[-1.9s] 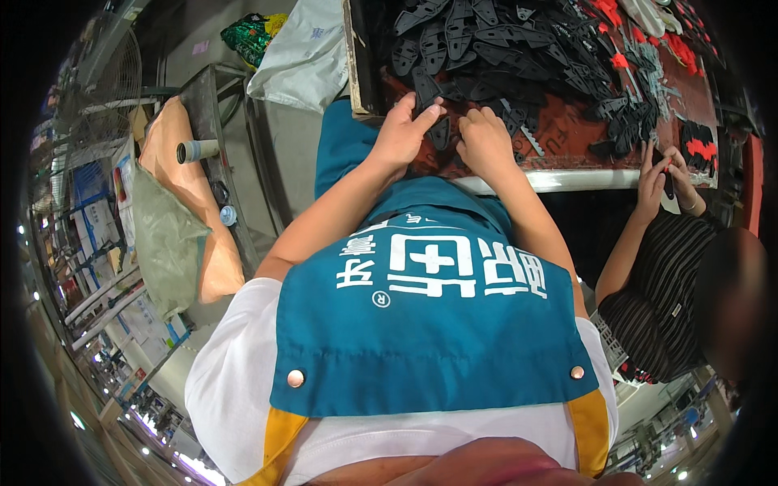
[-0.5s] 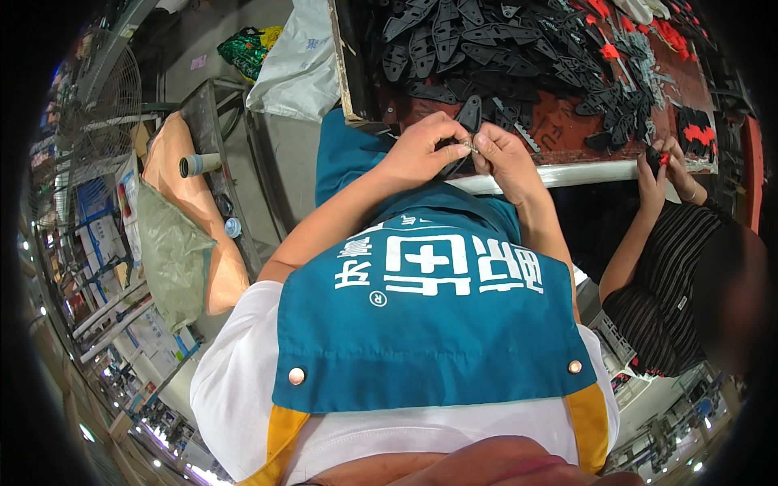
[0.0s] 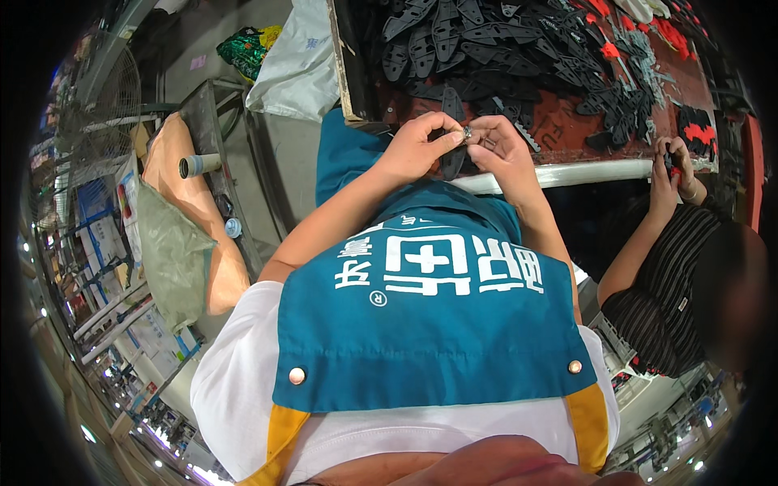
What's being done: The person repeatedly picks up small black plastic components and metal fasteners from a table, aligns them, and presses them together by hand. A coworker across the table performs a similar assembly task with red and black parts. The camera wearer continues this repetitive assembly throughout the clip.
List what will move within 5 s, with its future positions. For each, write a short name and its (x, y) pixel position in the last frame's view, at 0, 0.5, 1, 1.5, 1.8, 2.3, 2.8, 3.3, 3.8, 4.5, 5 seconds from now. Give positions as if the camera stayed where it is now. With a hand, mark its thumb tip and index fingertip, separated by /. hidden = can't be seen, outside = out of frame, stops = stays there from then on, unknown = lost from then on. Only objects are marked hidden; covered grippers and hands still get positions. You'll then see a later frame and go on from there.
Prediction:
black plastic plate: (453, 131) (458, 132) (488, 125) hidden hidden hidden hidden hidden hidden hidden hidden
black plastic plate: hidden hidden hidden (506, 118) (495, 118) (458, 117) (461, 123) (470, 127) (536, 118) hidden hidden
black plastic plate: hidden hidden hidden hidden hidden hidden hidden hidden (481, 118) (453, 110) (440, 121)
left hand: (460, 137)/(459, 136) (452, 143)/(460, 128) (457, 140)/(462, 119) (463, 145)/(464, 127) (464, 147)/(466, 135) (452, 112)/(456, 107) (457, 125)/(455, 112) (462, 134)/(460, 120) (466, 135)/(460, 112) (463, 126)/(464, 119) (440, 120)/(444, 118)
right hand: (475, 146)/(477, 131) (476, 135)/(474, 135) (505, 130)/(502, 132) (541, 119)/(550, 124) (500, 111)/(507, 130) (497, 132)/(491, 124) (479, 127)/(477, 126) (482, 128)/(477, 133) (542, 117)/(543, 120) (477, 130)/(478, 112) (500, 138)/(500, 132)

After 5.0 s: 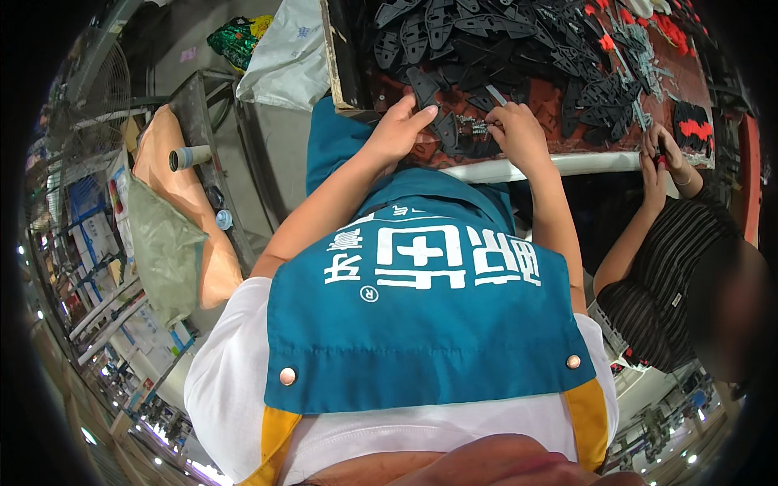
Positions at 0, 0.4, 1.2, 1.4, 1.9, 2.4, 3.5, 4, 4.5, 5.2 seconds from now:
black plastic plate: (433, 109) (433, 111) (448, 116) (454, 124) (453, 128) hidden hidden hidden hidden hidden
black plastic plate: hidden hidden hidden hidden hidden hidden (421, 101) (446, 109) (456, 113) hidden
small metal fastener: hidden hidden (461, 119) (464, 126) (461, 135) hidden hidden hidden hidden hidden
left hand: (433, 108)/(437, 106) (435, 113)/(437, 113) (450, 122)/(453, 121) (454, 128)/(456, 126) (453, 135)/(452, 124) (457, 132)/(460, 117) (422, 98)/(428, 101) (442, 115)/(446, 109) (451, 123)/(452, 107) (455, 129)/(458, 114)
right hand: (494, 127)/(494, 121) (499, 131)/(503, 128) (473, 122)/(468, 118) (471, 127)/(466, 122) (470, 132)/(470, 135) (534, 102)/(551, 91) (485, 111)/(487, 106) (471, 118)/(474, 116) (466, 113)/(461, 116) (509, 101)/(501, 77)

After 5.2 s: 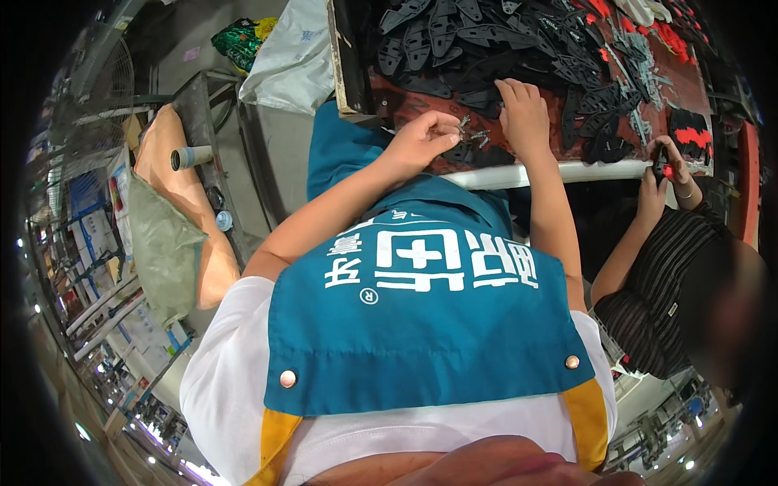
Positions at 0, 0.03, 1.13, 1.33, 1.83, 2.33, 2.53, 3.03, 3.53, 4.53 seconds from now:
black plastic plate: (486, 96) (485, 96) (446, 113) (454, 118) (508, 112) hidden hidden hidden hidden hidden
pile of black plastic plates: (480, 39) (480, 39) (480, 39) (480, 39) (480, 39) (480, 39) (480, 39) (480, 39) (475, 16) (464, 24)
left hand: (455, 137)/(458, 122) (452, 135)/(455, 121) (441, 124)/(445, 110) (447, 131)/(452, 110) (455, 137)/(448, 106) (446, 131)/(447, 110) (445, 131)/(447, 113) (450, 135)/(453, 120) (494, 108)/(508, 90) (453, 105)/(457, 82)
right hand: (508, 109)/(501, 86) (508, 108)/(501, 86) (467, 124)/(465, 118) (466, 124)/(463, 120) (525, 112)/(523, 113) (641, 120)/(654, 128) (593, 98)/(609, 98) (596, 81)/(609, 75) (534, 31)/(546, 27) (565, 65)/(579, 61)

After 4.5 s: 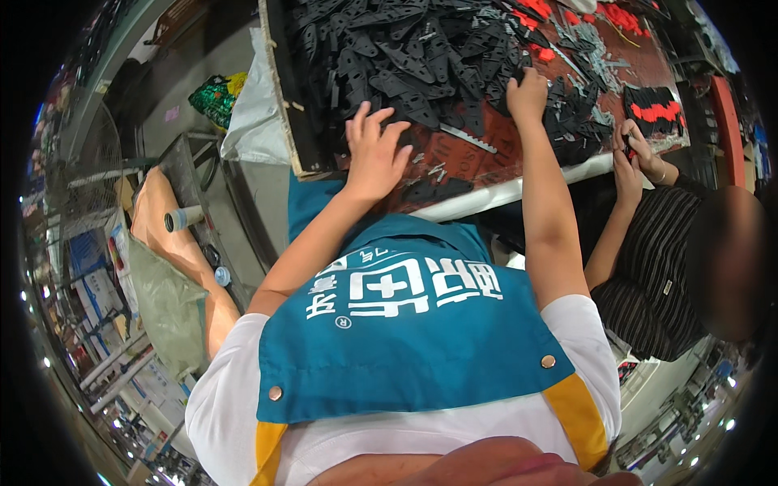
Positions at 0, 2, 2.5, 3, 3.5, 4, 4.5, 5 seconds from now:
black plastic plate: hidden (376, 154) (394, 159) (393, 162) (402, 179) (395, 169) (396, 163) (401, 163)
pile of black plastic plates: (407, 61) (407, 86) stops
small metal fastener: hidden hidden (413, 165) (411, 169) (416, 182) (415, 170) (414, 159) (411, 166)
left hand: (406, 145)/(406, 122) (384, 168)/(386, 160) (411, 183)/(404, 167) (404, 173)/(402, 167) (411, 185)/(414, 186) (403, 172)/(404, 175) (397, 167)/(402, 143) (402, 176)/(383, 122)
right hand: (515, 76)/(529, 68) (402, 190)/(400, 174) (417, 161)/(413, 151) (417, 158)/(408, 174) (413, 179)/(424, 179) (441, 147)/(438, 152) (422, 159)/(419, 152) (418, 160)/(414, 161)

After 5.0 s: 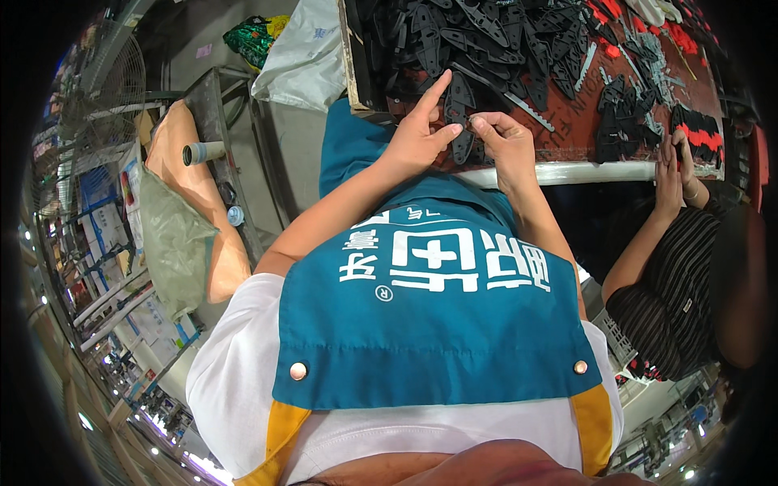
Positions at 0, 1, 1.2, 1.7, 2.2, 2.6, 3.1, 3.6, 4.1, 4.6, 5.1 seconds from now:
black plastic plate: (459, 119) (587, 107) hidden hidden hidden hidden hidden hidden hidden hidden hidden
black plastic plate: hidden hidden hidden (458, 119) (464, 131) (465, 135) (478, 140) hidden hidden hidden hidden
black plastic plate: hidden hidden hidden hidden hidden hidden hidden (471, 61) (464, 73) (450, 106) (460, 107)
small metal fastener: hidden hidden hidden (478, 121) (475, 128) (474, 132) (485, 138) hidden hidden hidden hidden
left hand: (459, 131)/(448, 73) (440, 106)/(447, 84) (431, 97)/(433, 80) (453, 107)/(465, 97) (462, 121)/(469, 120) (463, 125)/(469, 121) (474, 136)/(475, 129) (459, 93)/(473, 80) (464, 92)/(457, 83) (452, 110)/(448, 112) (458, 114)/(451, 73)
right hand: (477, 119)/(472, 120) (589, 112)/(599, 114) (573, 116)/(580, 107) (507, 118)/(500, 110) (482, 128)/(480, 125) (481, 131)/(477, 131) (493, 131)/(495, 137) (583, 114)/(589, 115) (541, 115)/(542, 113) (499, 136)/(492, 121) (503, 132)/(506, 126)

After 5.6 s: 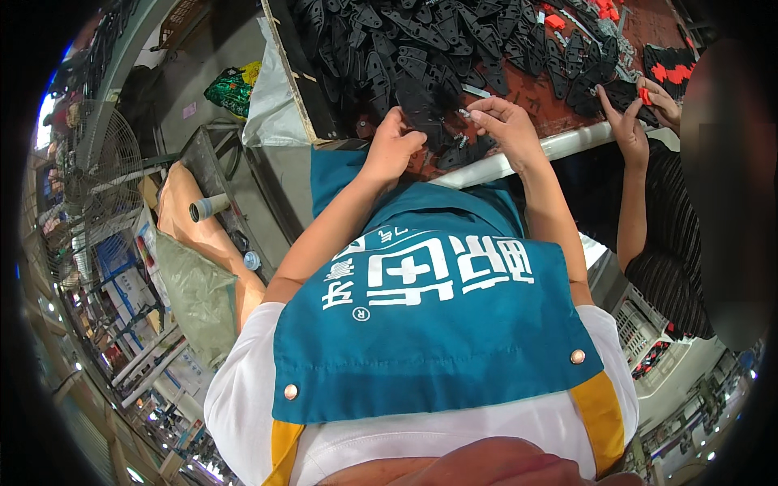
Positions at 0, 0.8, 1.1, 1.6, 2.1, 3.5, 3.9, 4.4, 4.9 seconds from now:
black plastic plate: (419, 115) (425, 116) (414, 113) (426, 116) (438, 116) hidden hidden hidden hidden
black plastic plate: hidden hidden hidden hidden hidden hidden (427, 115) (437, 118) (482, 103)
small metal fastener: (464, 113) (455, 120) (438, 117) (445, 120) (455, 115) hidden hidden hidden hidden
small metal fastener: hidden hidden hidden hidden hidden hidden (466, 102) (450, 119) (488, 99)
left hand: (428, 131)/(426, 113) (442, 113)/(435, 108) (434, 112)/(425, 104) (424, 116)/(435, 109) (429, 117)/(428, 105) (422, 116)/(429, 104) (419, 106)/(430, 105) (433, 127)/(432, 126) (440, 123)/(435, 98)
right hand: (474, 113)/(470, 111) (467, 123)/(459, 117) (443, 117)/(444, 125) (460, 120)/(460, 121) (461, 117)/(462, 112) (527, 119)/(526, 103) (482, 102)/(475, 95) (459, 118)/(455, 108) (495, 95)/(491, 96)

